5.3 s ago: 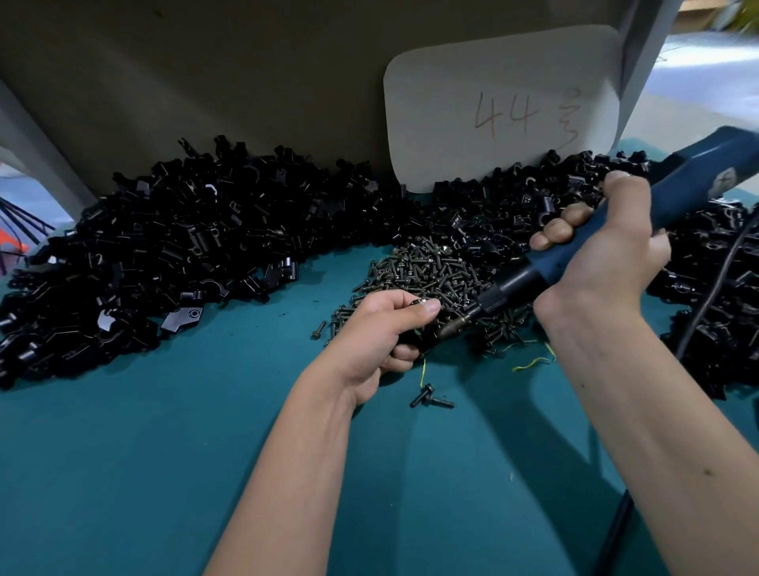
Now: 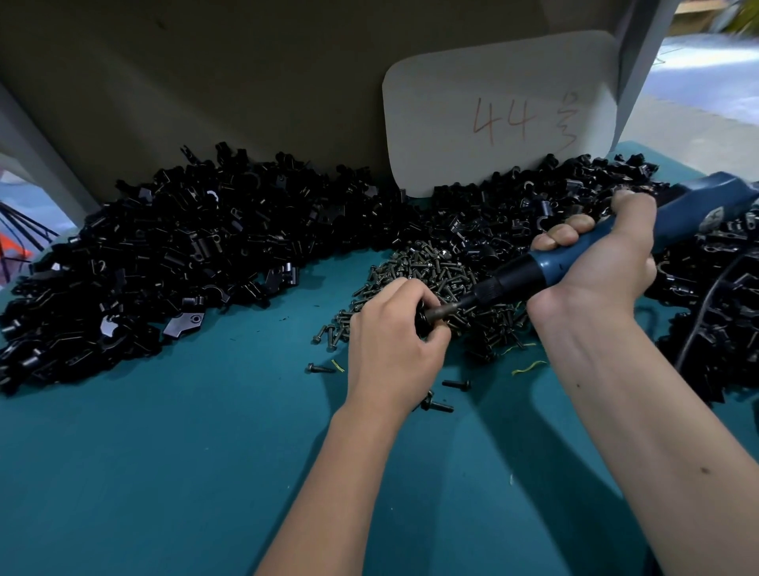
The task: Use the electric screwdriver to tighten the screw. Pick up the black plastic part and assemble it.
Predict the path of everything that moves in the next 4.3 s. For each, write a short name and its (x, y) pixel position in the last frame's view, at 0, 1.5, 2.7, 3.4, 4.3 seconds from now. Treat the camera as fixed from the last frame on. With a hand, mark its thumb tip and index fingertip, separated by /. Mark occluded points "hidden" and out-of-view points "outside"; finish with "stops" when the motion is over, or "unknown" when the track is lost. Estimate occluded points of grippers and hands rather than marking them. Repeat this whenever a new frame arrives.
blue electric screwdriver: (599, 243) (607, 242) (447, 312) stops
black ring clamp with screws: (423, 318) (402, 322) (539, 271) (756, 327) hidden
left hand: (435, 320)/(435, 317) (429, 331)/(428, 333) (541, 247)/(559, 244) outside/(740, 320) (569, 294)/(582, 274)
right hand: (608, 195)/(614, 211) (636, 171)/(610, 207) (555, 238)/(543, 267) outside/(756, 298) (574, 270)/(588, 252)

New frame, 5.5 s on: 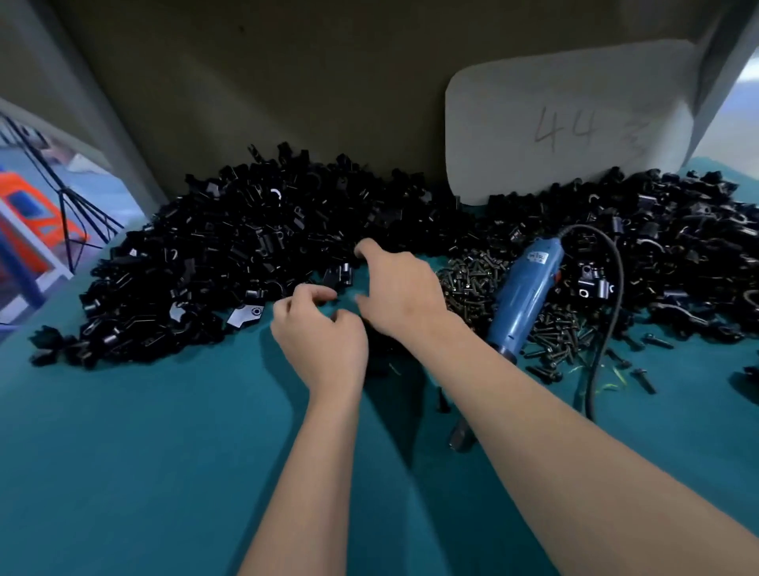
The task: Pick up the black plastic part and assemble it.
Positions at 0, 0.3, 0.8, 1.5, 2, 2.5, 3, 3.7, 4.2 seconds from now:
black plastic clamp half: hidden hidden (426, 284) (446, 287) (458, 290) (445, 289) (353, 294) (433, 304) (451, 304)
black plastic clamp half: (339, 276) (339, 281) (468, 253) (486, 267) (468, 270) (449, 276) (363, 274) (435, 286) (452, 285)
dark metal screw: (442, 400) (442, 400) (442, 400) (442, 400) (442, 400) (442, 400) (441, 350) (438, 281) (448, 282)
left hand: (334, 318)/(335, 293) (330, 312)/(322, 290) (411, 270)/(421, 285) (443, 306)/(433, 265) (456, 292)/(450, 277) (447, 292)/(448, 278) (358, 274)/(356, 272) (431, 303)/(425, 289) (453, 308)/(448, 293)
right hand: (355, 297)/(363, 259) (342, 279)/(349, 270) (453, 255)/(462, 253) (481, 286)/(479, 250) (469, 286)/(469, 252) (457, 288)/(455, 269) (420, 424)/(432, 387) (456, 274)/(452, 278) (452, 279)/(463, 287)

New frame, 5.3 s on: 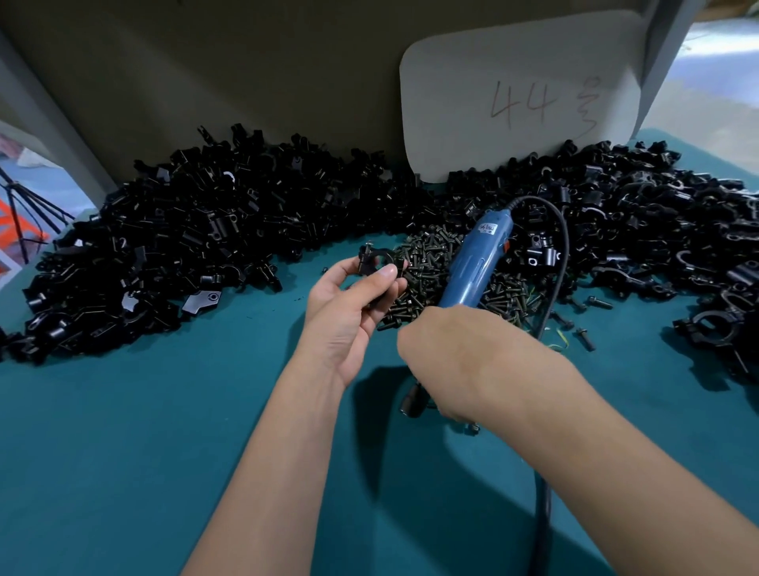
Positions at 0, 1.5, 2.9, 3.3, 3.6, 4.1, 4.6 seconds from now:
black plastic clamp half: (377, 271) (384, 265) (388, 264) (380, 260) (382, 261) (393, 271) (390, 269)
dark metal screw: (366, 252) (372, 245) (379, 237) (369, 237) (371, 236) (383, 252) hidden
left hand: (393, 270)/(380, 262) (400, 271)/(390, 252) (403, 269)/(394, 248) (397, 267)/(386, 244) (398, 269)/(389, 251) (421, 287)/(391, 264) (416, 283)/(386, 266)
right hand: (428, 385)/(427, 361) (409, 238)/(395, 242) (404, 234)/(414, 247) (409, 230)/(393, 235) (415, 230)/(399, 238) (393, 243)/(387, 241) (388, 238)/(388, 244)

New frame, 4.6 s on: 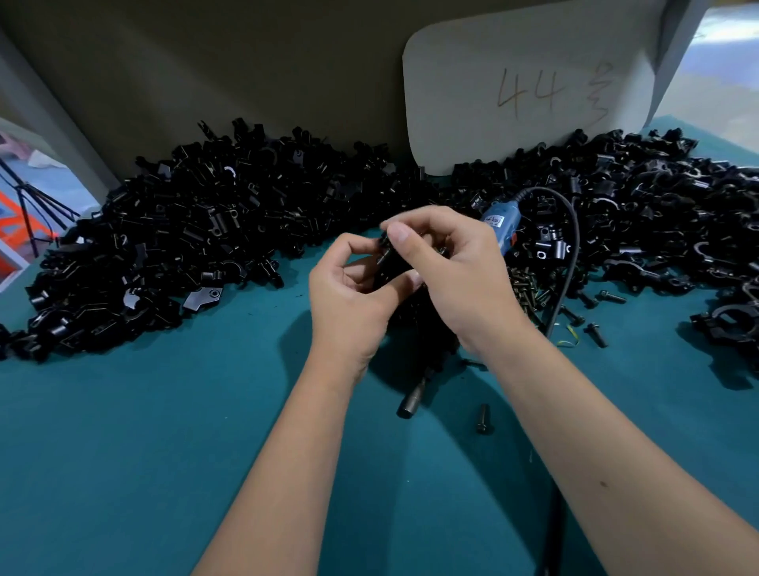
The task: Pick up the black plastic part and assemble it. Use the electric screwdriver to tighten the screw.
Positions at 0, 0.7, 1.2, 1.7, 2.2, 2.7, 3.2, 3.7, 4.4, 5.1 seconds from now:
blue electric screwdriver: (444, 333) (444, 333) (444, 333) (444, 333) (444, 333) (444, 333) (444, 333) (470, 272) (611, 208) (617, 197)
black plastic clamp half: (393, 264) (396, 264) (392, 257) (391, 261) (384, 257) (386, 293) (387, 292) (387, 298) (396, 286) (401, 292)
black plastic clamp half: (393, 248) (396, 248) (397, 244) (393, 248) (389, 242) (395, 267) (396, 258) (388, 282) (401, 273) (404, 279)
left hand: (419, 278)/(388, 260) (424, 279)/(391, 261) (416, 274)/(385, 255) (416, 275)/(392, 255) (409, 268)/(389, 251) (393, 263)/(380, 278) (386, 255)/(394, 258) (391, 259)/(384, 276) (419, 272)/(404, 292) (426, 283)/(410, 301)
right hand: (390, 230)/(390, 237) (394, 238)/(392, 240) (420, 222)/(405, 228) (404, 231)/(430, 259) (413, 231)/(415, 246) (388, 287)/(397, 268) (383, 262)/(403, 261) (443, 260)/(513, 232) (616, 135)/(612, 165) (630, 150)/(657, 150)

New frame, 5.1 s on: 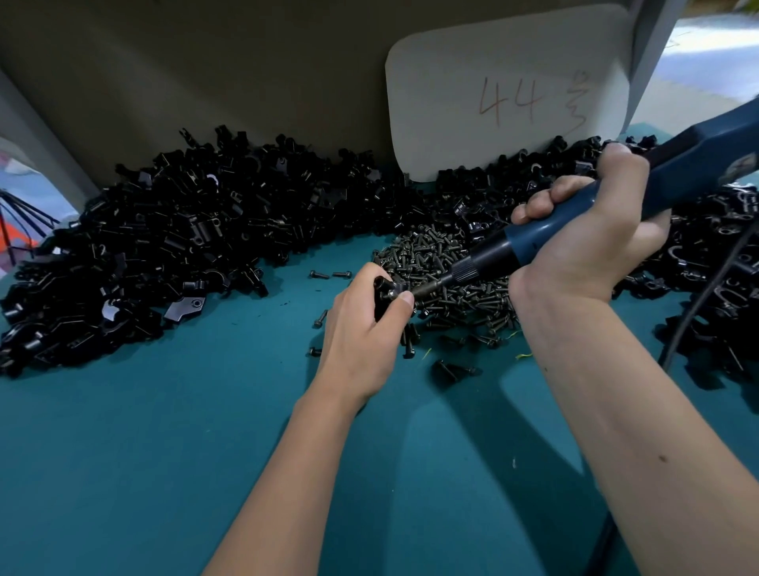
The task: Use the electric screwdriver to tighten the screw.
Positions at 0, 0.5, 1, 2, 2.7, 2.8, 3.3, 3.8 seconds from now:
blue electric screwdriver: (587, 208) (573, 195) (552, 190) hidden hidden hidden hidden hidden
right hand: (602, 160)/(626, 160) (566, 142)/(581, 153) (548, 129)/(561, 142) unknown

